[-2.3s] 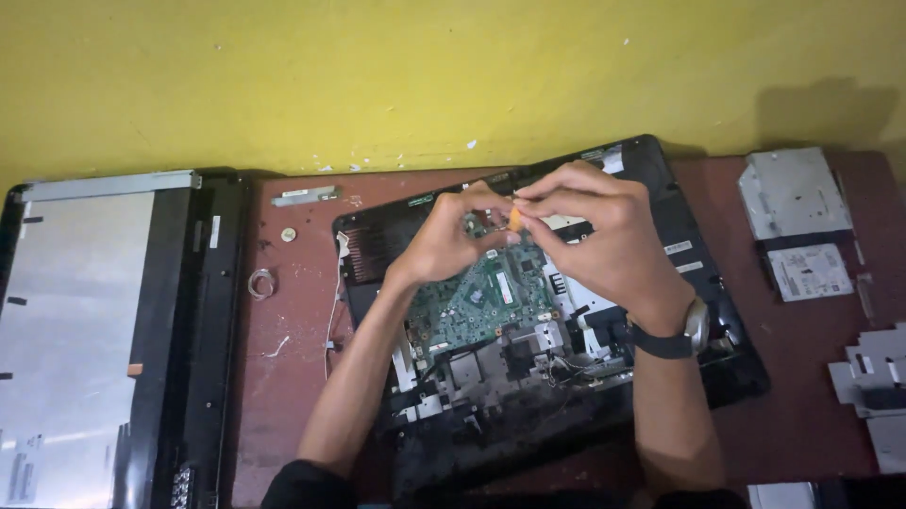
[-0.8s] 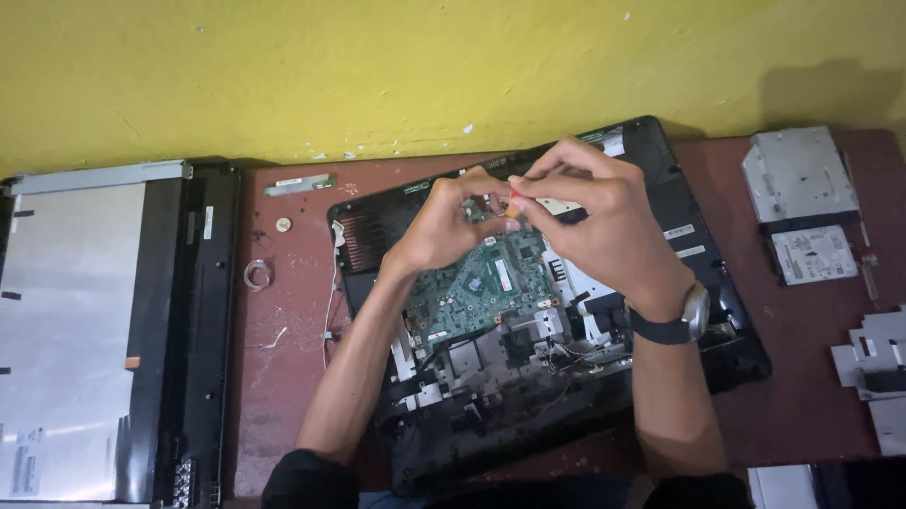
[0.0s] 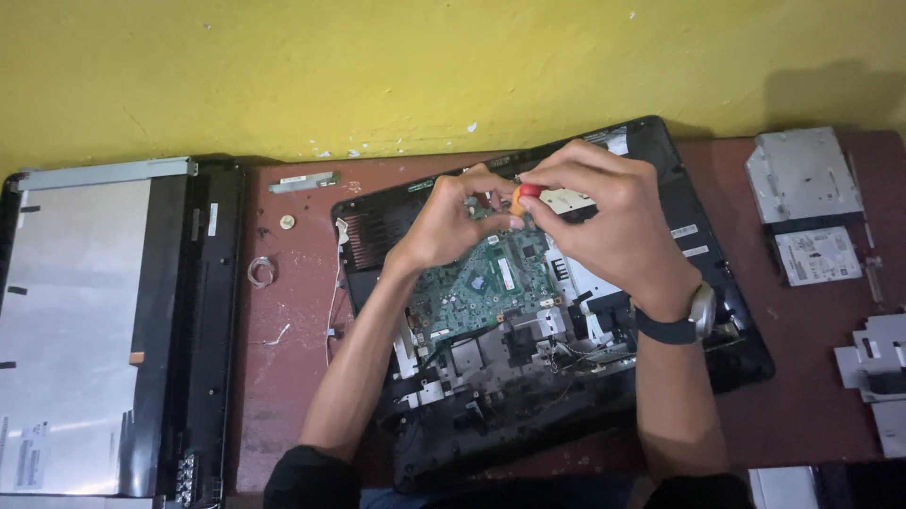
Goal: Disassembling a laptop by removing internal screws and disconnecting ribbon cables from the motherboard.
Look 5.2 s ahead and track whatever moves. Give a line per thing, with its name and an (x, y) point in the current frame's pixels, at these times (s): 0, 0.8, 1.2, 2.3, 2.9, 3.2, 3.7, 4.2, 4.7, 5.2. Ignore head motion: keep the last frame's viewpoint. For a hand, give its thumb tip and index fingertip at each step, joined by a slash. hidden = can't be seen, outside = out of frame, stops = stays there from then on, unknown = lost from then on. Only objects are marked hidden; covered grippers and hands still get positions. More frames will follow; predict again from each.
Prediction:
right hand: (522, 194)/(521, 180) (519, 198)/(518, 192) (519, 197)/(522, 195) (516, 198)/(519, 193) (524, 195)/(525, 191) (519, 196)/(517, 196) (515, 203)/(520, 203) (519, 199)/(521, 194) (518, 207)/(520, 190) (531, 194)/(531, 196)

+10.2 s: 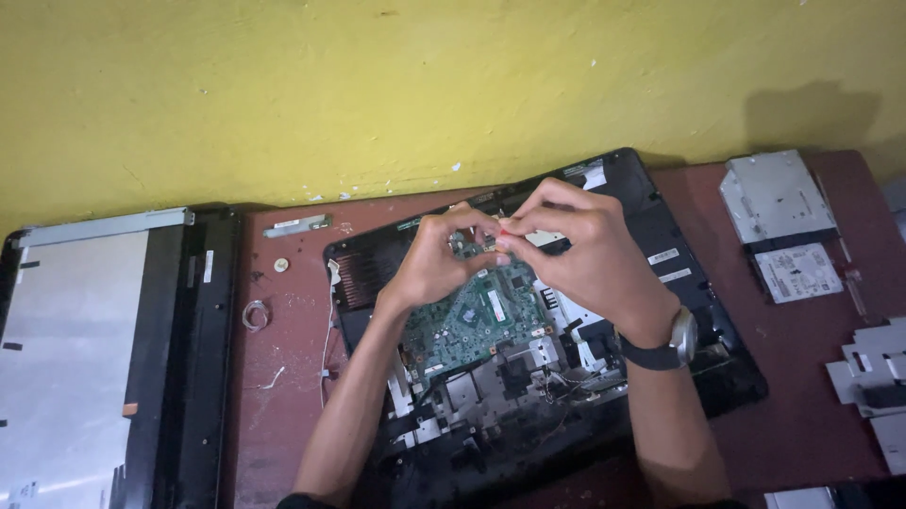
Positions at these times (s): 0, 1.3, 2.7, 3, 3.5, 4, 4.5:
left hand: (511, 262)/(509, 237) (500, 255)/(512, 218) (504, 255)/(507, 220) (499, 253)/(509, 222) (504, 258)/(510, 217) (503, 256)/(509, 230) (503, 256)/(507, 239)

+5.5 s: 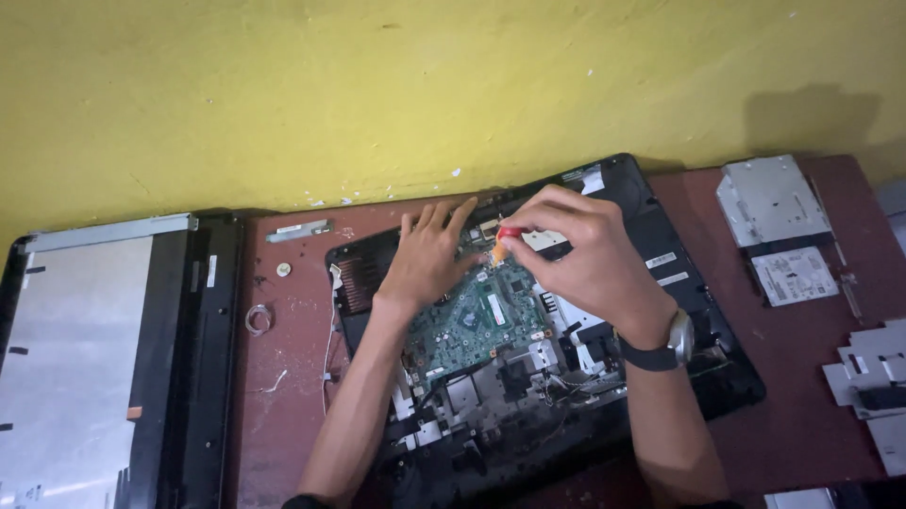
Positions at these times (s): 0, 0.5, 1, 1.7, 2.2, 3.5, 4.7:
left hand: (480, 264)/(474, 203) (482, 266)/(473, 204) (482, 268)/(472, 204) (500, 266)/(515, 233) (508, 259)/(514, 234) (507, 262)/(502, 240) (505, 258)/(516, 232)

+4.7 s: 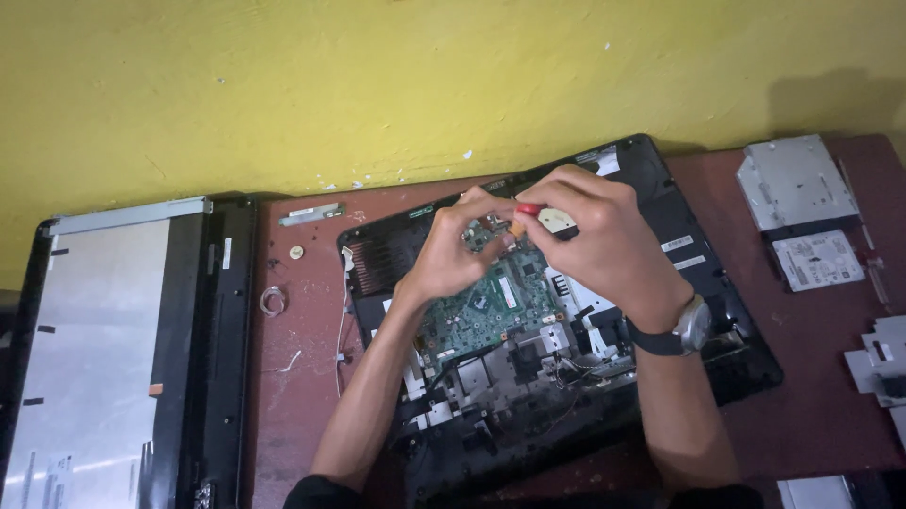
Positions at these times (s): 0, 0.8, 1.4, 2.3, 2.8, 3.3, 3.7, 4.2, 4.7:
left hand: (516, 237)/(526, 211) (512, 238)/(524, 212) (511, 236)/(523, 208) (511, 240)/(519, 211) (516, 238)/(521, 201) (518, 243)/(523, 204) (520, 240)/(522, 198) (514, 241)/(520, 201) (516, 239)/(520, 190)

